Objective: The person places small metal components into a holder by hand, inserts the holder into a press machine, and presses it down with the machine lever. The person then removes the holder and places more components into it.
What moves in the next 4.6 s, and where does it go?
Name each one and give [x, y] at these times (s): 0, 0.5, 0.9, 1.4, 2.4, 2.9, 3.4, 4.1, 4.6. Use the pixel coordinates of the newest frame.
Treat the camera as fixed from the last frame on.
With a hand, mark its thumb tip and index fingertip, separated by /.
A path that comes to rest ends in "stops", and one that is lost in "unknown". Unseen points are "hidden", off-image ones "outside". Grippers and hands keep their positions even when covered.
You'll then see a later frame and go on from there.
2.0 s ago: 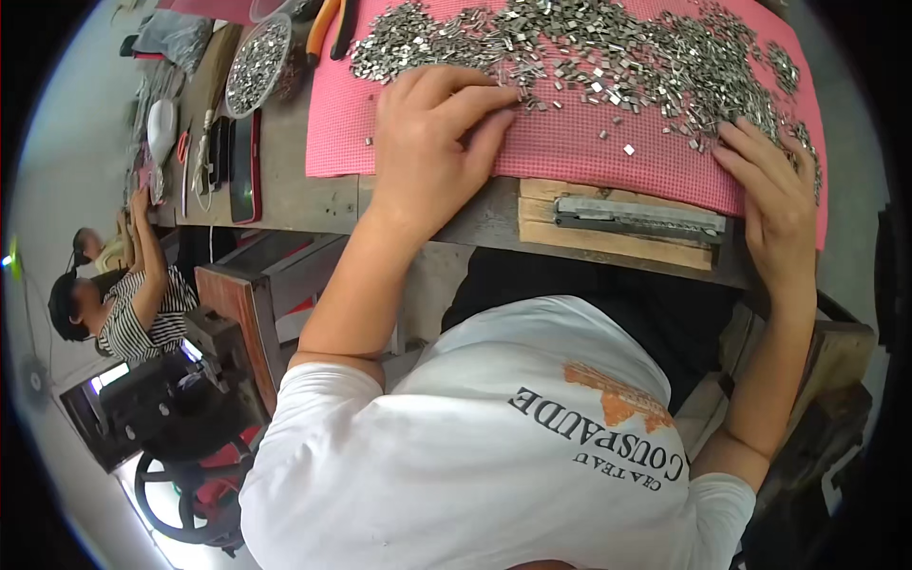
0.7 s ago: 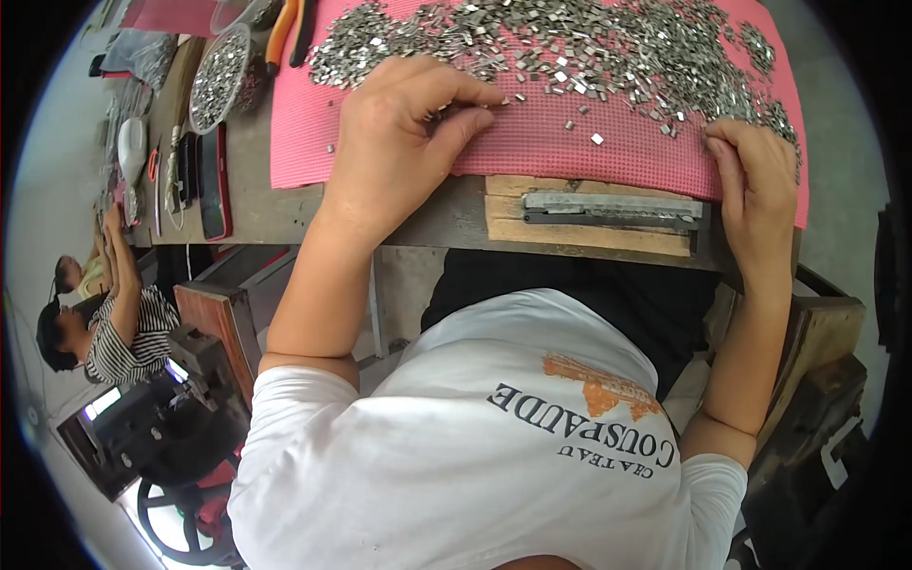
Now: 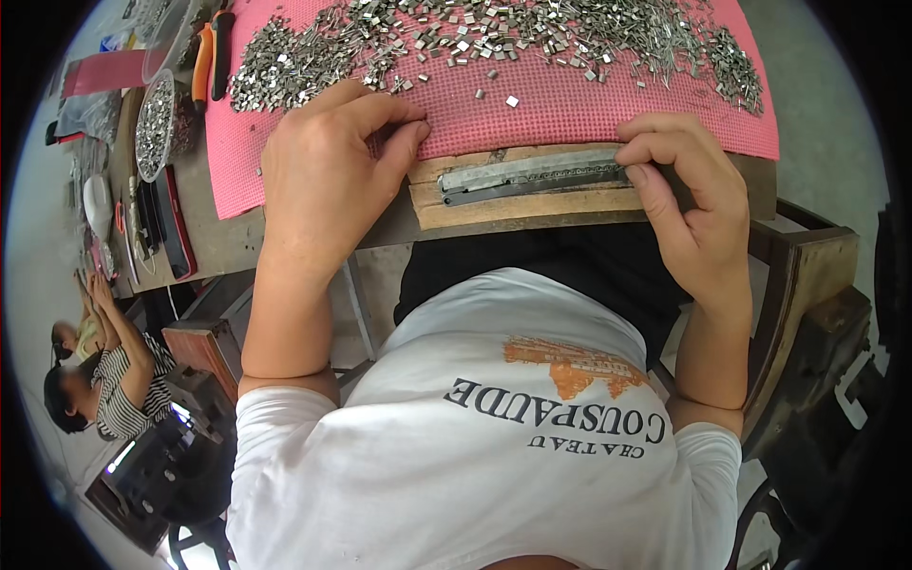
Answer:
left hand: [417, 126]/[409, 118] [475, 158]/[476, 151] [511, 179]/[513, 173] [499, 195]/[508, 167] [387, 79]/[371, 72] [381, 104]/[399, 92] [409, 129]/[418, 115] [521, 173]/[526, 165] [520, 167]/[527, 163]
right hand: [635, 164]/[631, 153] [629, 170]/[626, 156] [639, 177]/[623, 145] [663, 115]/[655, 89] [654, 154]/[653, 142] [631, 172]/[636, 160] [623, 168]/[628, 160] [650, 140]/[636, 130] [644, 143]/[632, 131]

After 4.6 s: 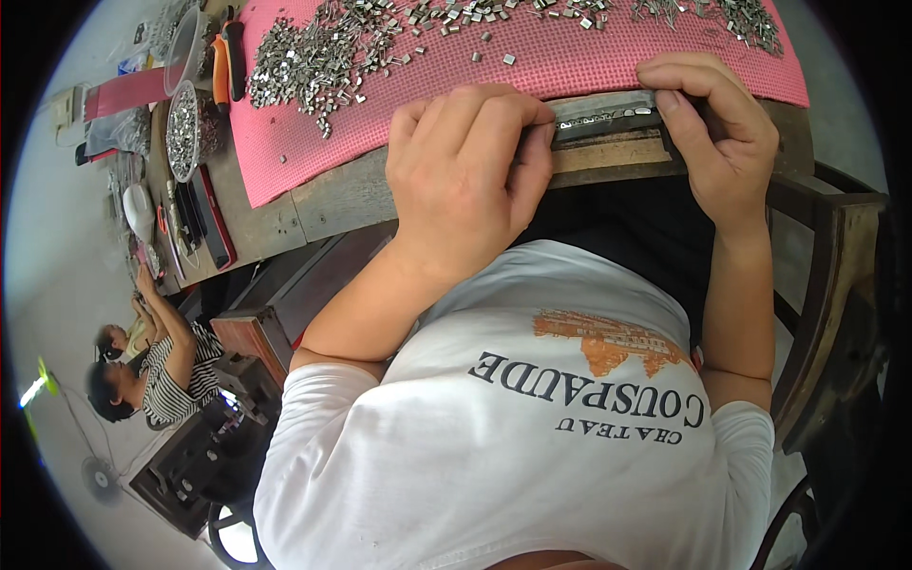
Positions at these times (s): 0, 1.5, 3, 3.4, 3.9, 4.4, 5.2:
left hand: [532, 126]/[536, 120] [379, 71]/[378, 54] [402, 91]/[392, 88] [494, 103]/[488, 90] [538, 129]/[543, 123] [538, 141]/[534, 115] [403, 68]/[392, 56]
right hand: [662, 90]/[646, 77] [674, 25]/[669, 11] [641, 124]/[638, 110] [636, 119]/[628, 102] [685, 114]/[668, 62] [726, 92]/[726, 59] [684, 56]/[683, 47]

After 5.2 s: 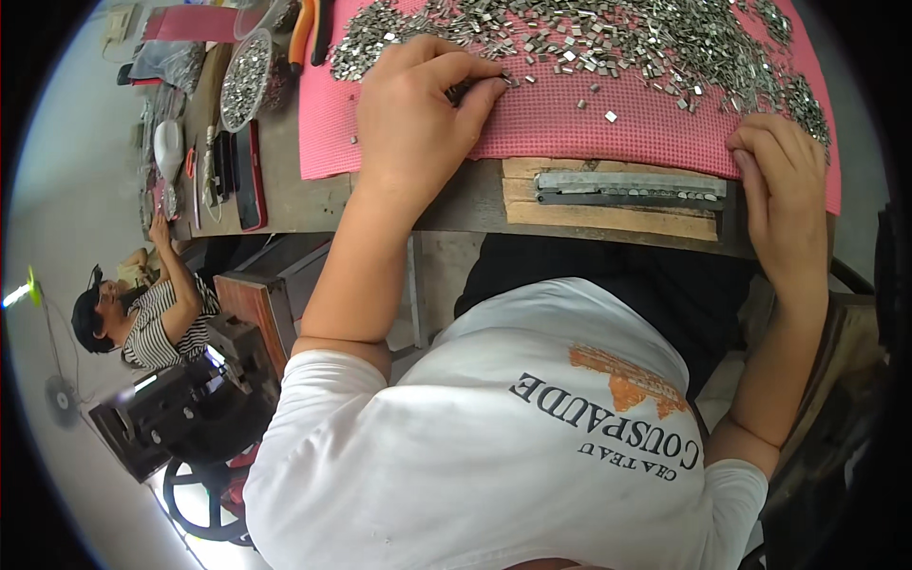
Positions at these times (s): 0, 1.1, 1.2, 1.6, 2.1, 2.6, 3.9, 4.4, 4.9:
left hand: [494, 86]/[487, 72] [501, 110]/[497, 97] [503, 112]/[498, 99] [510, 128]/[490, 119] [521, 117]/[515, 106] [520, 115]/[501, 112] [632, 173]/[641, 169] [627, 179]/[640, 178] [616, 184]/[630, 181]
right hand: [745, 150]/[746, 141] [710, 195]/[712, 186] [711, 195]/[712, 187] [701, 199]/[704, 189] [754, 160]/[753, 146] [755, 143]/[755, 133] [698, 184]/[701, 175] [689, 191]/[695, 183] [681, 196]/[687, 188]

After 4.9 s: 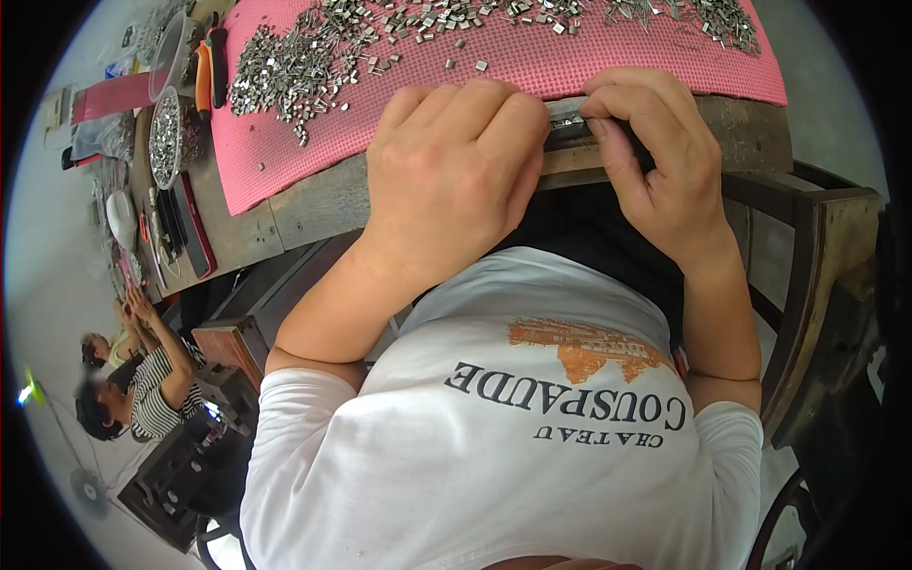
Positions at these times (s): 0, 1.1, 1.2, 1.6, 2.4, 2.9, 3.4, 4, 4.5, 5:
left hand: [521, 130]/[531, 121] [536, 195]/[490, 84] [499, 200]/[453, 113] [474, 212]/[447, 158] [339, 434]/[333, 375] [283, 564]/[294, 536] outside unknown
right hand: [597, 122]/[597, 110] [656, 51]/[649, 39] [592, 15]/[576, 2] unknown

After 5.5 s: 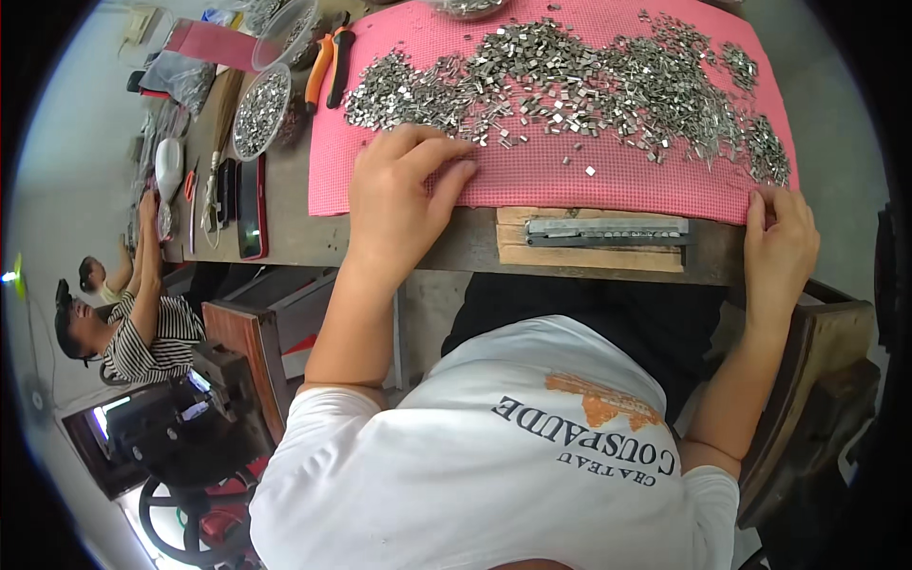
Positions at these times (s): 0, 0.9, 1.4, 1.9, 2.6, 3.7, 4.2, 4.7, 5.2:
left hand: [470, 167]/[466, 151] [499, 165]/[494, 155] [490, 165]/[488, 158] [516, 169]/[514, 163] [603, 233]/[608, 228] [560, 193]/[568, 166] [471, 125]/[468, 114] [467, 156]/[468, 150] [482, 174]/[484, 164]
right hand: [757, 194]/[763, 197] [702, 215]/[706, 208] [712, 174]/[714, 166] [688, 171]/[689, 164] [679, 230]/[680, 219] [674, 245]/[665, 218] [745, 219]/[743, 193] [731, 196]/[734, 193] [727, 183]/[728, 181]

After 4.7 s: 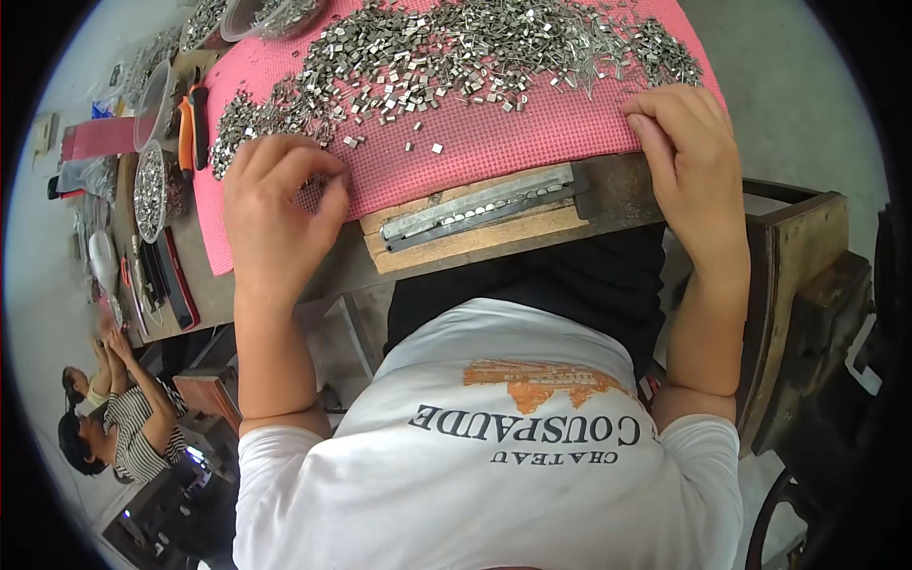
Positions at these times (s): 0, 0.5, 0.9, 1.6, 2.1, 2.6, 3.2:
long grey metal holder: [480, 207] [480, 207] [480, 207] [480, 207] [480, 207] [521, 191] [552, 276]
left hand: [328, 174]/[325, 168] [349, 186]/[346, 175] [368, 178]/[362, 172] [480, 206]/[481, 197] [491, 201]/[498, 189] [490, 217]/[498, 180] [535, 300]/[582, 259]
right hand: [635, 116]/[636, 111] [627, 102]/[627, 100] [563, 180]/[559, 172] [539, 194]/[535, 182] [563, 198]/[543, 160] [582, 194]/[574, 166] [613, 295]/[574, 257]

